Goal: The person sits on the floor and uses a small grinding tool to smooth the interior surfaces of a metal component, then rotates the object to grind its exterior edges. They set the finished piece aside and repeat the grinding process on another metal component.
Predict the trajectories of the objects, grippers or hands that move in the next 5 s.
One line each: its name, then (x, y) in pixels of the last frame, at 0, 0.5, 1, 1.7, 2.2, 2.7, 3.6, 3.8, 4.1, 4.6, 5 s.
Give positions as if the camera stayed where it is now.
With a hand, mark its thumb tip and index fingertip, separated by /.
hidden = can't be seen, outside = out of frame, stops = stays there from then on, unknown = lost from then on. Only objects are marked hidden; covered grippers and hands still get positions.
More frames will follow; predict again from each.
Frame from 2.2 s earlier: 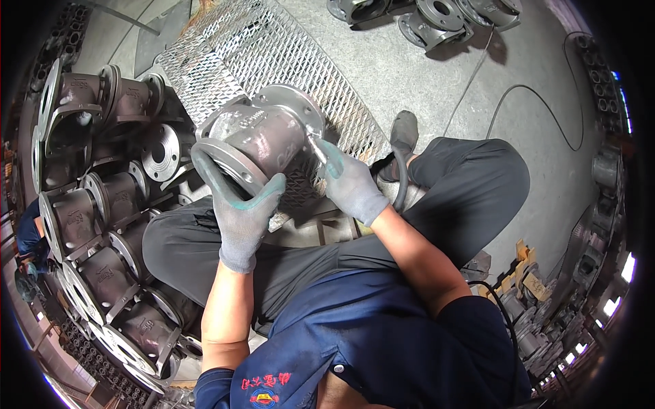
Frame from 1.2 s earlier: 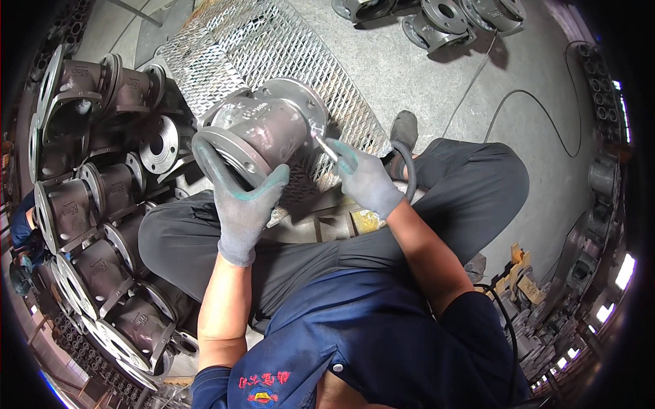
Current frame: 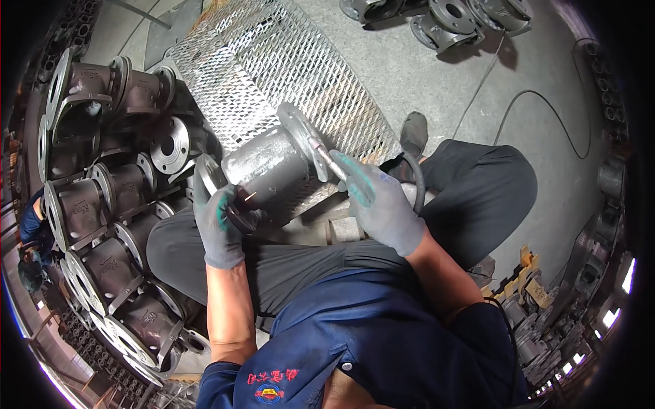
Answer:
pencil grinder with hose: (333, 165) (315, 176) (306, 157) (302, 157) (302, 155) (308, 162) (310, 171) (301, 163) (308, 169) (315, 178) (311, 173)
left hand: (228, 185)/(213, 156) (238, 202)/(220, 178) (234, 200)/(208, 171) (238, 198)/(233, 178) (235, 196)/(215, 167) (234, 194)/(209, 170) (228, 196)/(224, 194) (224, 194)/(221, 193) (220, 194)/(224, 186) (232, 197)/(229, 192) (228, 188)/(229, 183)
right hand: (352, 185)/(339, 151) (335, 206)/(322, 168) (320, 175)/(315, 157) (310, 169)/(311, 156) (309, 170)/(307, 148) (322, 178)/(313, 152) (328, 200)/(314, 169) (322, 193)/(308, 160) (325, 200)/(313, 168) (325, 205)/(320, 174) (321, 195)/(316, 165)

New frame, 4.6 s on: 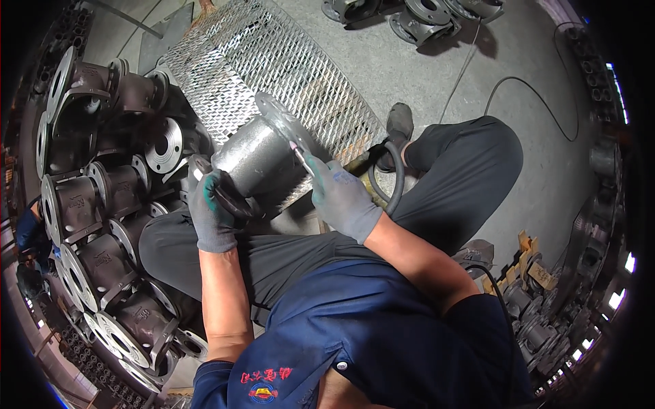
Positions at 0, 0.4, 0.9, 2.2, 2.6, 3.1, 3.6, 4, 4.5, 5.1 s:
pencil grinder with hose: (304, 161) (300, 155) (309, 148) (309, 144) (311, 145) (318, 146) (295, 153) (278, 143) (263, 121) (304, 160)
left hand: (224, 182)/(221, 179) (220, 172)/(221, 167) (196, 164)/(205, 154) (231, 156)/(200, 154) (233, 164)/(211, 151) (228, 156)/(194, 158) (196, 169)/(199, 165) (197, 171)/(199, 167) (207, 172)/(203, 166) (198, 161)/(203, 161)
right hand: (315, 186)/(309, 156) (310, 177)/(304, 147) (322, 166)/(315, 139) (326, 169)/(312, 142) (324, 159)/(310, 136) (331, 159)/(319, 135) (314, 175)/(300, 144) (292, 161)/(287, 143) (276, 134)/(277, 130) (323, 171)/(310, 158)

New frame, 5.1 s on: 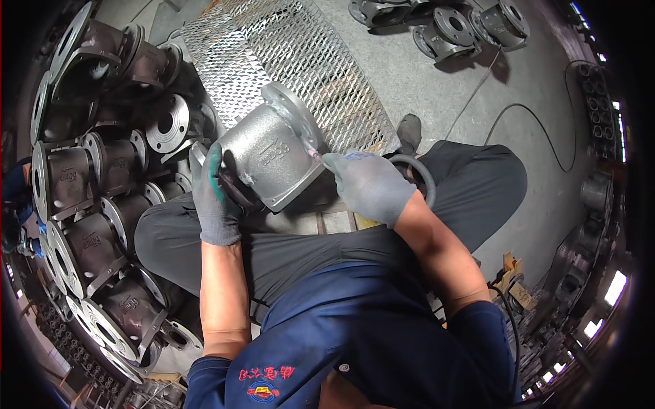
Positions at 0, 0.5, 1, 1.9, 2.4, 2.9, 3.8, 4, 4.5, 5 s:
grey flanged metal valve body: (265, 153) (264, 153) (267, 153) (267, 153) (263, 151) (254, 154) (274, 160) (272, 160) (265, 159) (280, 144)
pencil grinder with hose: (322, 161) (321, 159) (324, 159) (326, 167) (288, 180) (267, 166) (259, 158) (257, 155) (260, 178) (341, 123)
left hand: (213, 146)/(217, 146) (212, 146)/(215, 139) (215, 150)/(215, 142) (228, 161)/(221, 141) (204, 150)/(217, 145) (210, 145)/(219, 146) (220, 145)/(217, 128) (223, 143)/(224, 135) (223, 145)/(230, 143) (239, 144)/(230, 137)
right hand: (341, 175)/(328, 159) (333, 174)/(327, 160) (336, 185)/(329, 165) (338, 194)/(331, 164) (311, 192)/(293, 172) (281, 160)/(276, 153) (260, 137)/(261, 130) (260, 140)/(262, 129) (263, 157)/(262, 155) (360, 130)/(355, 121)

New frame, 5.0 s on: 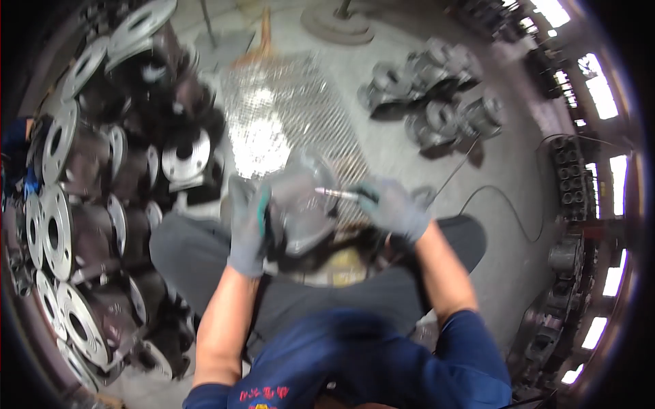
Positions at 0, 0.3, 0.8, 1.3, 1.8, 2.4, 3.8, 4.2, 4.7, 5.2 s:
grey flanged metal valve body: (297, 202) (298, 203) (300, 193) (304, 201) (306, 191) (314, 181) stops
pencil grinder with hose: (345, 195) (341, 234) (342, 196) (314, 190) (337, 184) (326, 152) (317, 151) (317, 147) (309, 149) (333, 136)
left hand: (264, 195)/(256, 187) (253, 186)/(247, 180) (297, 211)/(259, 204) (258, 199)/(249, 182) (267, 189)/(264, 180) (275, 188)/(270, 173) (276, 193)/(271, 177) stops
right hand: (360, 203)/(356, 195) (334, 234)/(333, 237) (326, 202)/(327, 209) (333, 204)/(323, 190) (342, 199)/(333, 172) (336, 150)/(339, 141) (322, 141)/(331, 138) (325, 137)/(332, 135) (315, 139)/(323, 137) (341, 134)/(347, 135)

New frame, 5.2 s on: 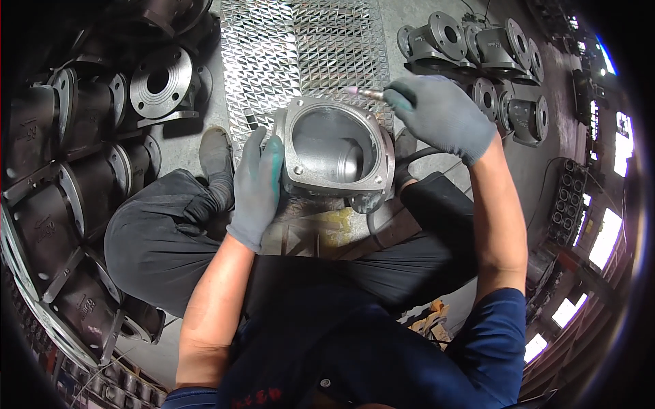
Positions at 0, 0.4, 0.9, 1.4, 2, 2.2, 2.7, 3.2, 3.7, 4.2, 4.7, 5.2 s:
grey flanged metal valve body: (331, 153) (336, 163) (319, 183) (315, 191) (315, 150) (318, 140) (319, 132) (319, 134) (319, 138) (320, 143) (317, 142) (315, 139)
pencil grinder with hose: (375, 95) (416, 116) (391, 179) (382, 185) (411, 150) (406, 164) (366, 150) (364, 137) (375, 142) (382, 146) (374, 146) (363, 149)
left hand: (275, 158)/(274, 134) (289, 153)/(281, 119) (307, 194)/(271, 134) (314, 202)/(282, 141) (300, 147)/(262, 103) (317, 167)/(262, 98) (313, 170)/(246, 99) (320, 174)/(254, 101) (330, 177)/(257, 102) (332, 183)/(263, 101) (333, 182)/(258, 105) (339, 181)/(255, 107)
right hand: (389, 99)/(394, 100) (428, 134)/(421, 116) (412, 196)/(389, 168) (407, 203)/(385, 178) (420, 176)/(416, 144) (409, 189)/(407, 159) (370, 167)/(366, 135) (370, 151)/(362, 124) (381, 156)/(373, 132) (392, 156)/(376, 137) (380, 164)/(370, 139) (368, 169)/(368, 142)

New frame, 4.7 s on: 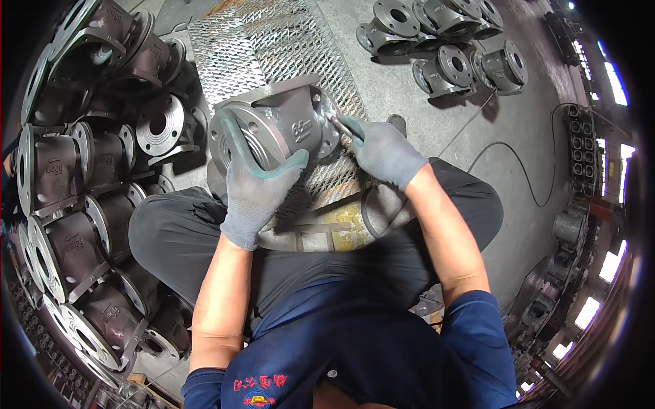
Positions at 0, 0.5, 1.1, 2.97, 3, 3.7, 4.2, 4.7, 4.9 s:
grey flanged metal valve body: (278, 131) (276, 129) (283, 129) (251, 165) (251, 165) (241, 159) (263, 164) (274, 144) (276, 140)
pencil grinder with hose: (343, 129) (336, 135) (357, 143) (266, 180) (260, 180) (271, 194) (279, 204) (341, 164) (331, 163)
left hand: (302, 161)/(228, 116) (305, 158)/(226, 118) (299, 182)/(234, 116) (270, 224)/(205, 166) (272, 224)/(206, 166) (283, 227)/(217, 168) (276, 219)/(213, 164) (275, 180)/(213, 135) (284, 174)/(217, 136)
right hand: (351, 142)/(338, 125) (345, 151)/(340, 129) (365, 158)/(359, 135) (288, 182)/(273, 174) (283, 186)/(271, 177) (282, 202)/(278, 195) (302, 202)/(288, 198) (351, 181)/(344, 155) (336, 180)/(330, 153)

